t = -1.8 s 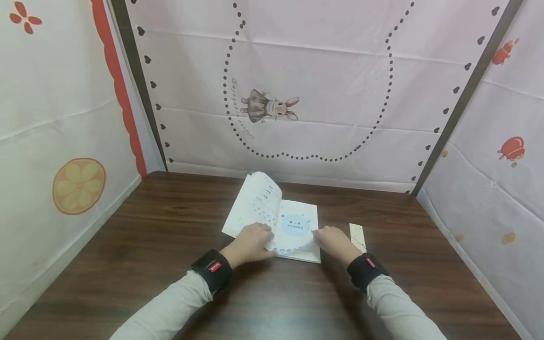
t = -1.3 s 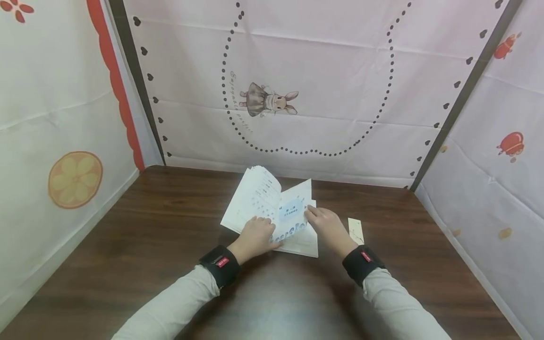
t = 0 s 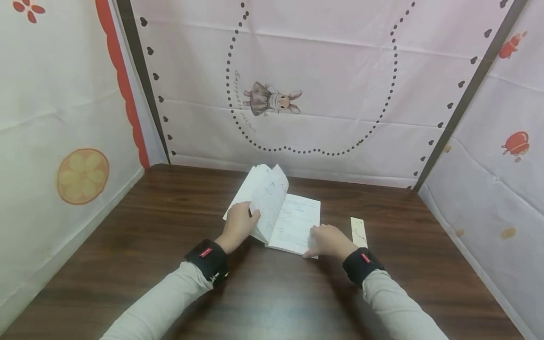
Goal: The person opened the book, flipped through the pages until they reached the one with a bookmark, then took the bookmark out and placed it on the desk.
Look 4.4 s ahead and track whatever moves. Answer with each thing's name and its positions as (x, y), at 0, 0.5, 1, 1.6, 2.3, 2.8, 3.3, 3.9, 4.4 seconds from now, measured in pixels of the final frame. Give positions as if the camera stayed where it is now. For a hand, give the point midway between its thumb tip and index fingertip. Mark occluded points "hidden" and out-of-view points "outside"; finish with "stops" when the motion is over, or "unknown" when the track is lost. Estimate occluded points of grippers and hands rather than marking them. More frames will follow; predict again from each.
left hand: (245, 210) (244, 206) (263, 230) (265, 226) (268, 228) (273, 231) (269, 224) (247, 207) (260, 217)
right hand: (296, 246) (300, 246) (302, 244) (303, 237) (300, 230) (291, 217) (298, 240) (299, 246) (299, 245)

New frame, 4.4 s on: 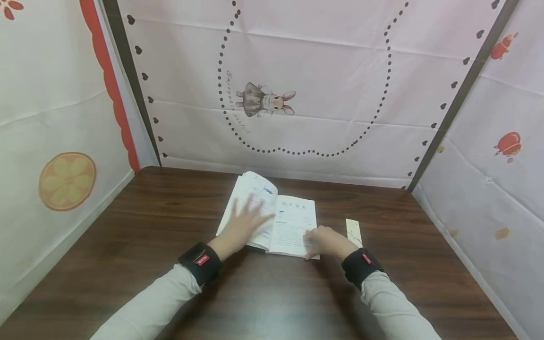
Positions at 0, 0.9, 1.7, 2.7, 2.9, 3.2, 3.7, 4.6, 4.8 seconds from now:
left hand: (254, 220) (261, 231) (270, 236) (252, 219) (240, 217) (237, 218) (256, 230) (268, 237) (269, 239)
right hand: (294, 248) (297, 245) (288, 221) (294, 245) (294, 244) (296, 245) (294, 245) (298, 237) (295, 231)

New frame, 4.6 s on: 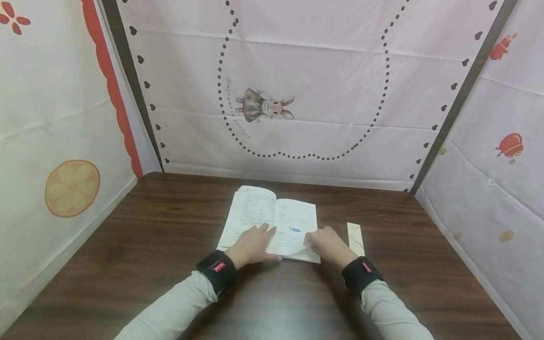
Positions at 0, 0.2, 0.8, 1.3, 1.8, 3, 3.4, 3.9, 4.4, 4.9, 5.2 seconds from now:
left hand: (268, 241) (269, 243) (267, 236) (264, 229) (239, 224) (256, 238) (260, 248) (267, 246) (264, 241) (257, 237) (248, 223)
right hand: (298, 241) (295, 235) (295, 217) (291, 246) (292, 247) (293, 245) (296, 246) (292, 232) (292, 221) (293, 244) (294, 248)

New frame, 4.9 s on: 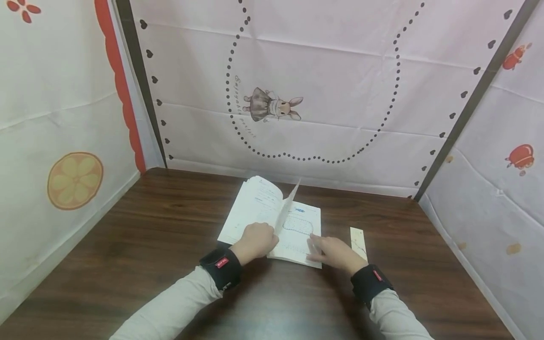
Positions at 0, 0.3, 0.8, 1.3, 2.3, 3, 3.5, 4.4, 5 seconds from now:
left hand: (261, 238) (252, 224) (233, 222) (260, 233) (263, 236) (273, 240) (274, 231) (243, 211) (252, 233)
right hand: (297, 246) (297, 251) (298, 250) (299, 249) (302, 240) (300, 230) (299, 231) (294, 253) (294, 253)

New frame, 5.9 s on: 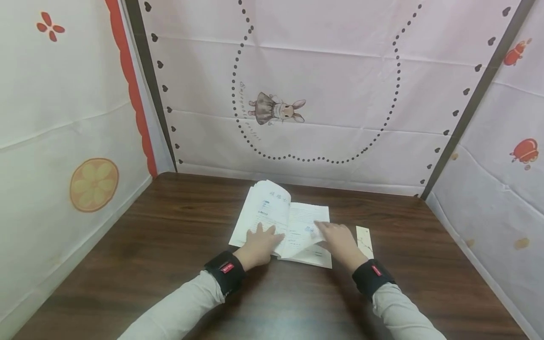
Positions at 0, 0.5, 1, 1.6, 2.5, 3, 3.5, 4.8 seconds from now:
left hand: (266, 243) (273, 246) (276, 235) (252, 223) (264, 230) (262, 233) (266, 237) (272, 231)
right hand: (304, 233) (298, 232) (300, 249) (301, 251) (302, 248) (303, 248) (303, 238) (289, 245)

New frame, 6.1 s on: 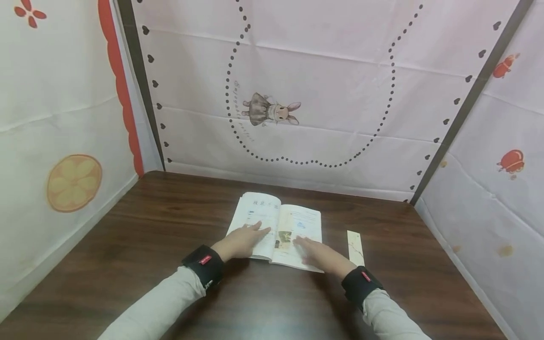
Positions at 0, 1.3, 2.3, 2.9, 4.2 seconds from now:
white paperback book: (277, 231) (275, 232) (279, 227) (279, 227) (288, 233)
cream bookmark with green landscape picture: (284, 235) (284, 232) (303, 230) (366, 245) (378, 258)
left hand: (252, 237) (256, 239) (264, 234) (266, 229) unknown
right hand: (288, 248) (277, 230) (297, 229) (355, 245) (375, 258)

